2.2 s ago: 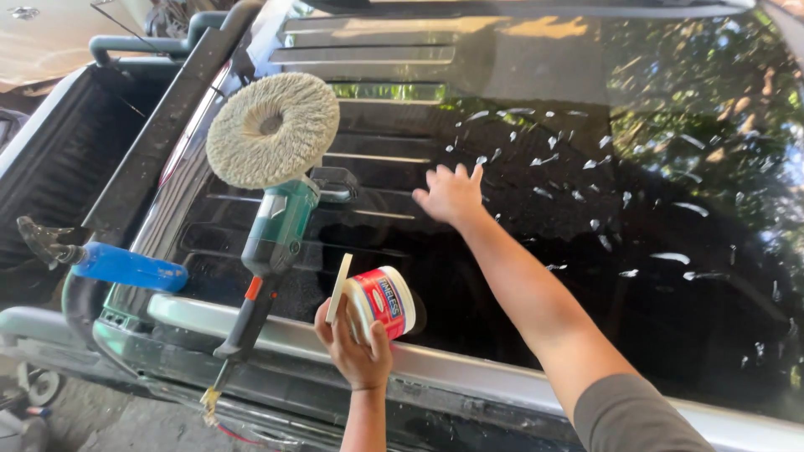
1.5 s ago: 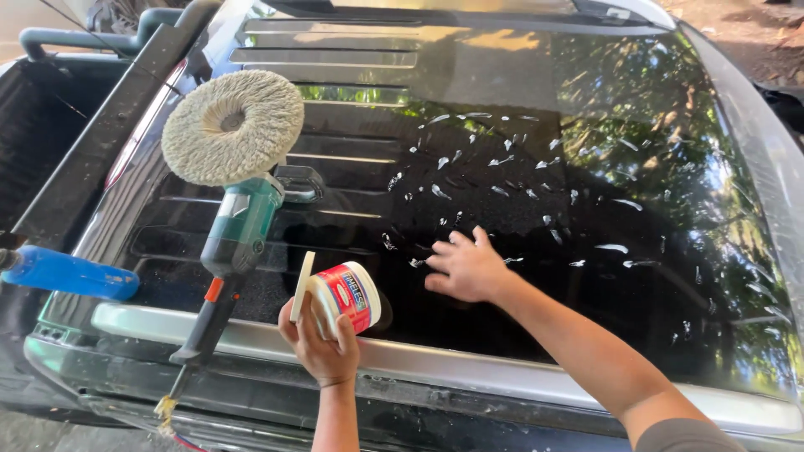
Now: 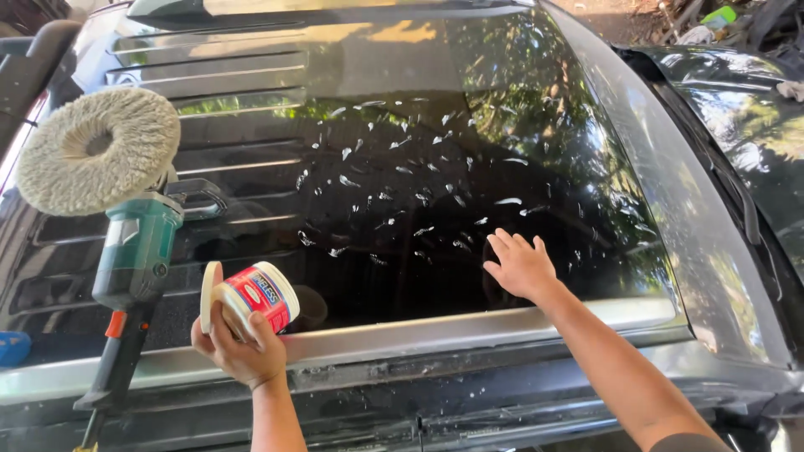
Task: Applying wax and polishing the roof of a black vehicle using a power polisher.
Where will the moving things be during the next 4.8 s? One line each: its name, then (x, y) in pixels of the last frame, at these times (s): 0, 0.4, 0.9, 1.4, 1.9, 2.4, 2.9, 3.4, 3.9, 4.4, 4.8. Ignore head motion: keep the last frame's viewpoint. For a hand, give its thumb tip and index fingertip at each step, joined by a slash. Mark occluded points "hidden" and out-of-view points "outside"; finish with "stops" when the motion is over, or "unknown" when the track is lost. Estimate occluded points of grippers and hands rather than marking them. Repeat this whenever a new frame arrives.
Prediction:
white wax tub with red label: (259, 300) (258, 301) (330, 385) (354, 419) (369, 439) (259, 320) (243, 303) (240, 293) (242, 288) (235, 294) (237, 296)
round cream tub lid: (210, 296) (207, 298) (313, 318) (331, 360) (345, 378) (217, 292) (190, 301) (186, 294) (192, 285) (183, 292) (186, 292)
left hand: (255, 308)/(215, 300) (255, 308)/(216, 299) (253, 403)/(281, 354) (280, 411)/(316, 385) (317, 419)/(343, 388) (217, 337)/(223, 309) (242, 320)/(199, 302) (237, 317)/(195, 303) (240, 308)/(198, 293) (234, 312)/(191, 299) (230, 313)/(191, 300)
right hand: (484, 255)/(491, 232) (500, 274)/(512, 283) outside/(411, 433) outside outside/(413, 420) (436, 413)/(420, 373) (366, 293)/(352, 272) (360, 309)/(333, 294) (352, 321)/(326, 315) (480, 300)/(447, 294) (550, 288)/(513, 285)

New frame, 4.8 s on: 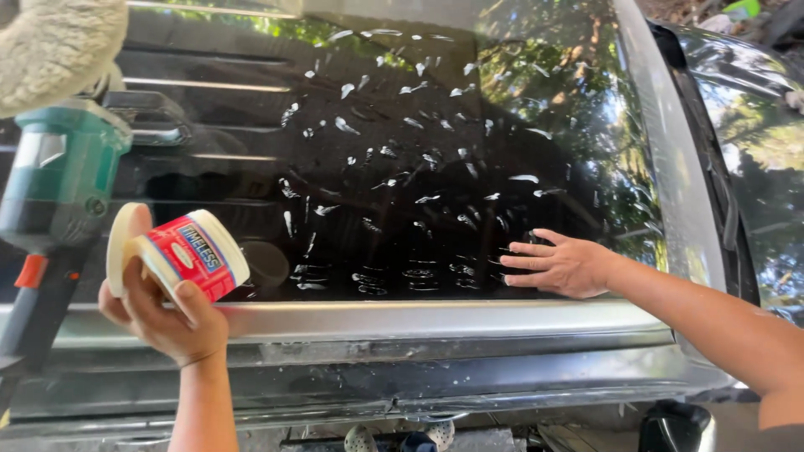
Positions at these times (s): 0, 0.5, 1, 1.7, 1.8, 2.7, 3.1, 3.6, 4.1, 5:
white wax tub with red label: (193, 257) (206, 247) (439, 241) (445, 232) (442, 232) (440, 227) (444, 230) (443, 233) (457, 237) (460, 237)
round cream tub lid: (126, 246) (134, 230) (400, 217) (413, 213) (410, 214) (408, 209) (412, 212) (409, 216) (422, 219) (423, 218)
left hand: (182, 279)/(133, 255) (193, 261)/(149, 233) (428, 257)/(393, 227) (456, 242)/(401, 225) (451, 242)/(399, 227) (446, 240)/(400, 225) (452, 240)/(401, 226) (450, 247)/(402, 232) (465, 248)/(411, 229) (467, 251)/(415, 233)
right hand: (543, 287)/(505, 277) (638, 274)/(611, 251) (658, 298)/(631, 273) (666, 274)/(625, 272) (666, 272)/(629, 272) (674, 256)/(671, 227) (594, 219)/(590, 193) (614, 163)/(615, 139) (609, 128)/(612, 109) (534, 222)/(538, 185)

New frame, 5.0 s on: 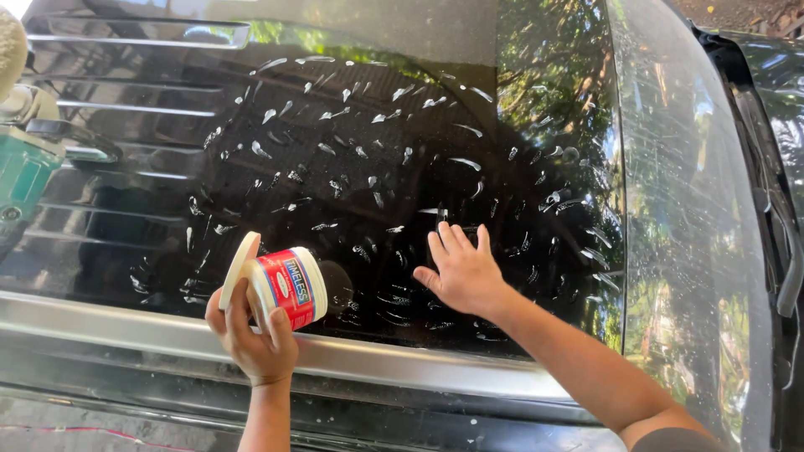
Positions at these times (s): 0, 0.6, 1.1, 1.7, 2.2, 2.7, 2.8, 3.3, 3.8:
white wax tub with red label: (288, 290) (283, 293) (276, 288) (296, 327) outside outside outside outside outside
round cream tub lid: (239, 269) (235, 273) (224, 273) (240, 302) outside outside outside outside hidden
left hand: (278, 307)/(241, 282) (276, 311)/(239, 283) (280, 305)/(234, 280) (312, 320)/(258, 298) outside outside outside outside outside
right hand: (418, 275)/(436, 235) (450, 169)/(451, 144) (375, 210)/(386, 178) (418, 316)/(437, 276) unknown

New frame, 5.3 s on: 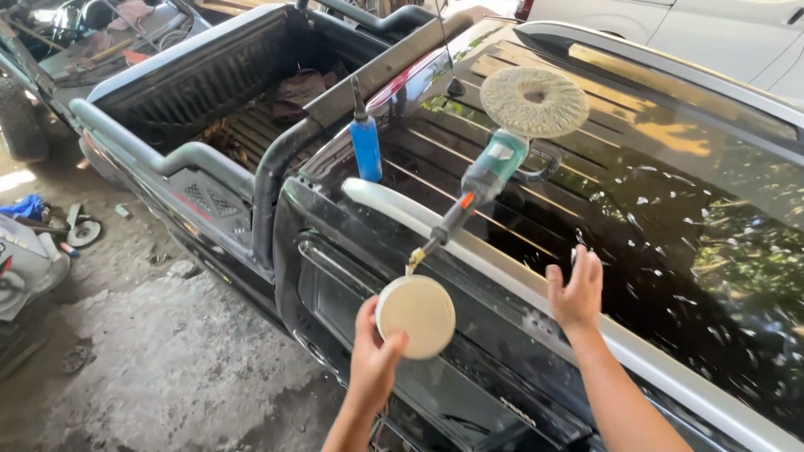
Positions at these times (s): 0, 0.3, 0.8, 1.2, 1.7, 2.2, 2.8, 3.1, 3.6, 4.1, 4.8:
white wax tub with red label: (415, 320) (420, 172) (421, 163) stops
round cream tub lid: (416, 316) (420, 162) stops
blue spray bottle: (366, 144) (366, 144) (366, 144) (361, 128) (369, 146) (631, 408) outside outside outside outside outside
left hand: (403, 333)/(388, 296) (410, 172)/(399, 169) (415, 161)/(403, 166) (376, 143)/(336, 128) (386, 172)/(365, 154) (622, 447)/(596, 383) (547, 247)/(529, 245) (543, 249)/(531, 246) (544, 248)/(532, 247) (543, 244)/(530, 246) (534, 238)/(520, 243)
right hand: (542, 271)/(569, 247) (536, 262)/(562, 244) (533, 262)/(555, 247) (533, 258)/(550, 246) (530, 257)/(557, 237) (639, 357)/(663, 330) outside/(791, 423) (762, 430)/(730, 410) outside outside outside

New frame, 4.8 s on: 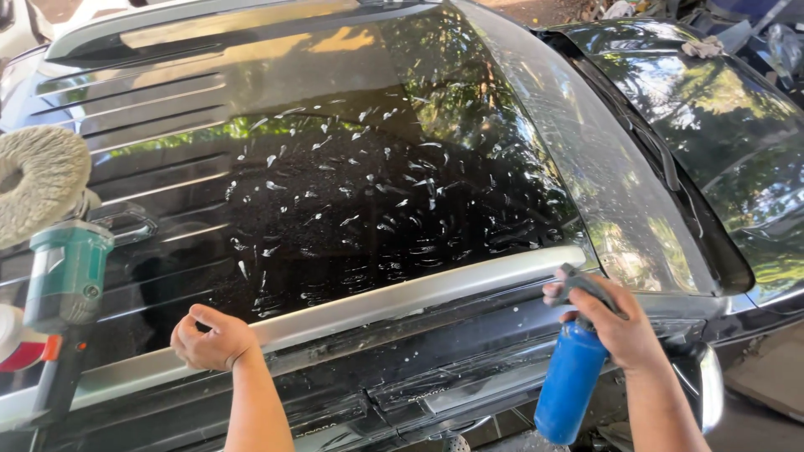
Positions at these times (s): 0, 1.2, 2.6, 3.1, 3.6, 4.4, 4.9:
blue spray bottle: (572, 373) (700, 404) (456, 433) outside outside outside outside
right hand: (578, 292)/(560, 276) (694, 308)/(678, 298) (443, 357)/(435, 330) outside outside (161, 382)/(153, 350) (160, 382)/(150, 351)

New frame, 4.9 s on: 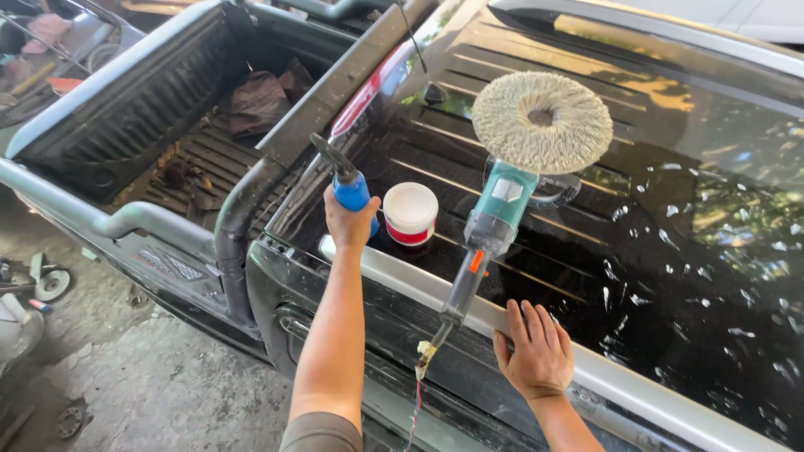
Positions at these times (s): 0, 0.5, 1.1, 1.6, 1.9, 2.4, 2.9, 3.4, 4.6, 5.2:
green power polisher with wool pad: (501, 205) (501, 205) (501, 205) (508, 206) (595, 322) outside outside outside outside outside
left hand: (376, 200)/(340, 184) (408, 243)/(366, 234) (402, 246)/(371, 234) (401, 246)/(377, 234) (396, 244)/(375, 237) outside outside outside outside outside
right hand: (499, 329)/(513, 301) (496, 331)/(510, 301) (553, 195)/(570, 182) (519, 195)/(502, 196) (626, 300)/(596, 278) outside outside outside outside outside

